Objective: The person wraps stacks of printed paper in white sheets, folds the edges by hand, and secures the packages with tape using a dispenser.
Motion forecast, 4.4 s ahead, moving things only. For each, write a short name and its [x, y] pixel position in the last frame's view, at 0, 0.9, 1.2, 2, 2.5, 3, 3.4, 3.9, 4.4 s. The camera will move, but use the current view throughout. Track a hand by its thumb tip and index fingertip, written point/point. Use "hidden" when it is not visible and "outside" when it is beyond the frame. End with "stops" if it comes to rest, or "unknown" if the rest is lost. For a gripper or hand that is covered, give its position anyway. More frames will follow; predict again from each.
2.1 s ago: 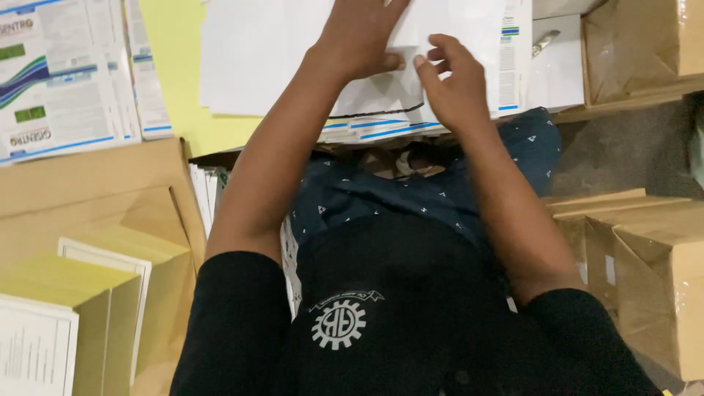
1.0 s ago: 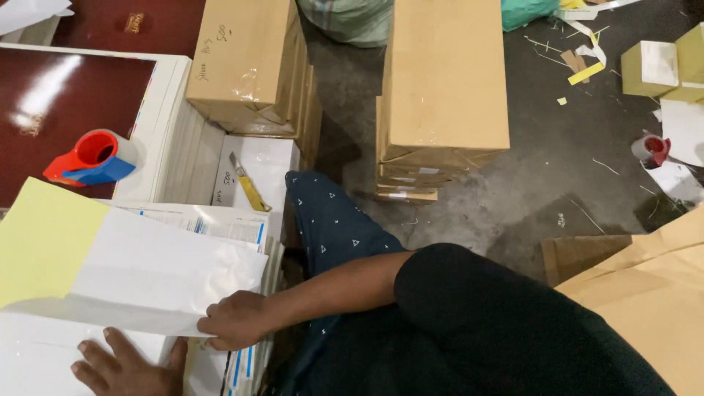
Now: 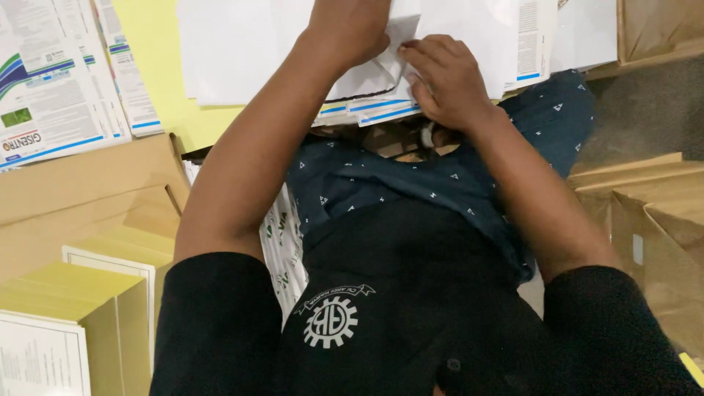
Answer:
white paper-wrapped package: [376, 33] [385, 18] [375, 9] [368, 19] [369, 27] outside outside outside outside
right hand: [419, 72]/[407, 48] [403, 73]/[383, 40] [408, 76]/[392, 47] [413, 76]/[388, 39] [408, 75]/[382, 40] [385, 51]/[382, 38] [383, 37]/[384, 36] [399, 24]/[416, 26] outside

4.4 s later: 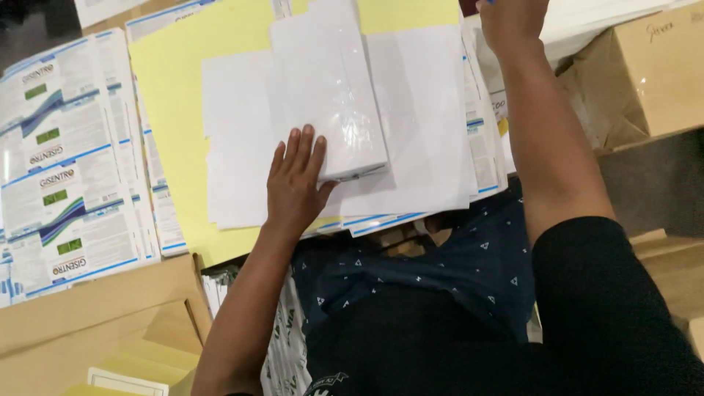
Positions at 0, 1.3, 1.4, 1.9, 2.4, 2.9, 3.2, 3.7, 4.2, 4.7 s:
white paper-wrapped package: [328, 90] [356, 151] [355, 151] [353, 147] [353, 141] [352, 134] [352, 139] [332, 145] [333, 150] [326, 168]
red and blue tape dispenser: hidden [377, 237] [376, 235] [367, 213] [368, 205] [360, 214] [446, 178] [425, 264] [420, 291] [380, 289]
left hand: [333, 184]/[321, 138] [336, 183]/[321, 143] [335, 182]/[320, 143] [335, 180]/[323, 141] [332, 174]/[319, 142] [320, 171]/[323, 141] [311, 166]/[323, 138] [338, 191]/[312, 130] [293, 155]/[266, 135] [340, 272]/[354, 273]
right hand: outside [362, 238]/[369, 210] [360, 229]/[365, 208] [355, 206]/[348, 203] [358, 197]/[350, 189] [355, 212]/[339, 183] [405, 205]/[408, 156] [441, 271]/[425, 238] [437, 291]/[418, 253] [391, 329]/[375, 251]

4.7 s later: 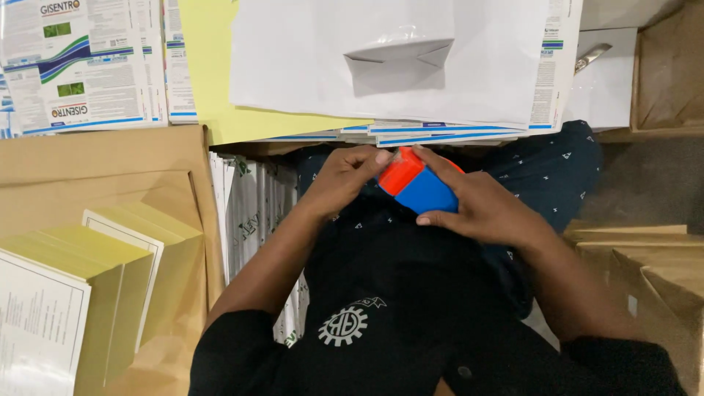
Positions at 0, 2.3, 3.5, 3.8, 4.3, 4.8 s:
white paper-wrapped package: [398, 29] [402, 35] outside outside [378, 2] [410, 39]
red and blue tape dispenser: [420, 183] [521, 52] [700, 111] outside hidden hidden
left hand: [385, 154]/[393, 166] [384, 75]/[383, 18] outside [273, 47]/[247, 19] [299, 67]/[273, 32] [293, 57]/[277, 27]
right hand: [423, 222]/[424, 144] [510, 96]/[487, 51] [673, 115]/outside outside [390, 42]/outside [428, 103]/[408, 39]

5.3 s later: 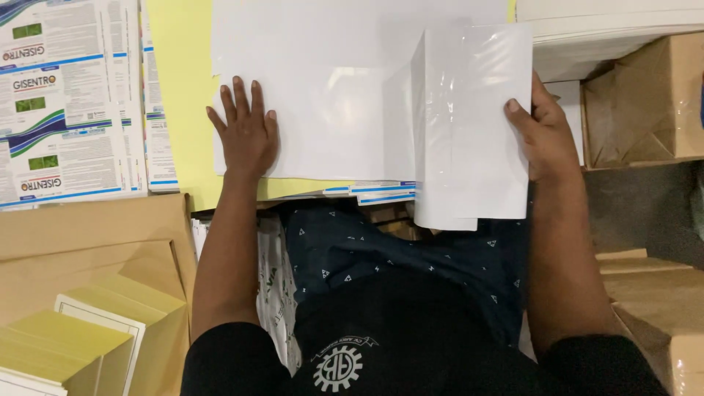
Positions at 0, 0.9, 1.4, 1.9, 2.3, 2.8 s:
white paper-wrapped package: [475, 121] [367, 94] [366, 104] [364, 100] [352, 92] [349, 96]
left hand: [271, 113]/[254, 83] [280, 98]/[257, 61] [362, 120]/[348, 60] [362, 126]/[348, 68] [361, 122]/[328, 75] [334, 135]/[325, 149]
right hand: [515, 98]/[519, 71] [411, 81]/[414, 40] [367, 128]/[357, 75] [372, 126]/[361, 76] [366, 123]/[371, 81] [365, 127]/[371, 82]

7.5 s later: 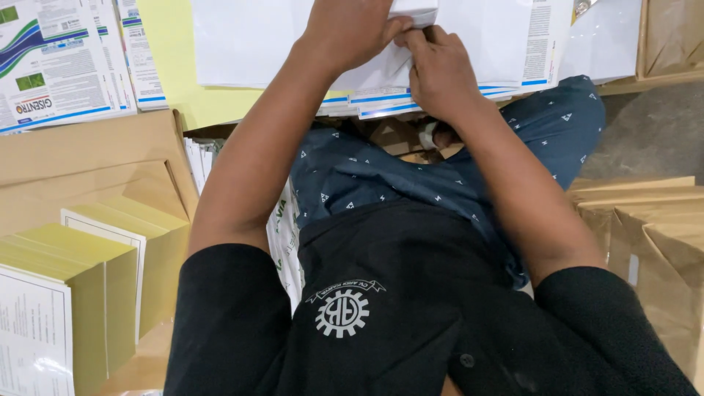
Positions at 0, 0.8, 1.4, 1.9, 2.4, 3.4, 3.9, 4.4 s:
white paper-wrapped package: [398, 15] [387, 19] [386, 29] [387, 18] [397, 12] [391, 10] outside outside
left hand: [410, 22]/outside [355, 50]/[350, 74] [358, 81]/[365, 56] [361, 63]/[360, 52] [373, 44]/outside [367, 52]/outside [385, 56]/outside [377, 60]/outside
right hand: [419, 64]/[405, 43] [419, 72]/[410, 45] [423, 78]/[411, 46] [405, 59]/[406, 50] [406, 46]/[400, 42] [413, 46]/[423, 43] outside unknown

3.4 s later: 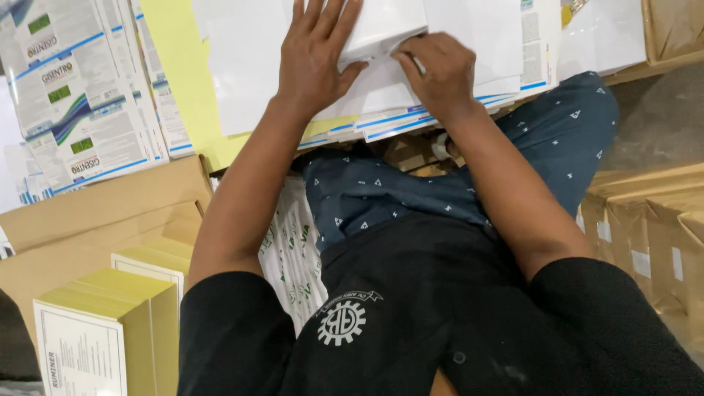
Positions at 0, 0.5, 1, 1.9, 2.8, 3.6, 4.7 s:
white paper-wrapped package: [372, 24] outside [378, 10] [388, 23] [382, 18] [378, 17] [355, 52]
red and blue tape dispenser: hidden hidden hidden [411, 111] [412, 89] [475, 164] [407, 189]
left hand: [358, 66]/[355, 1] [376, 67]/outside [371, 72]/[364, 6] [374, 68]/[371, 3] [368, 66]/[375, 12] [366, 9]/[359, 12] [364, 168]/[366, 167]
right hand: [399, 54]/[408, 50] outside unknown

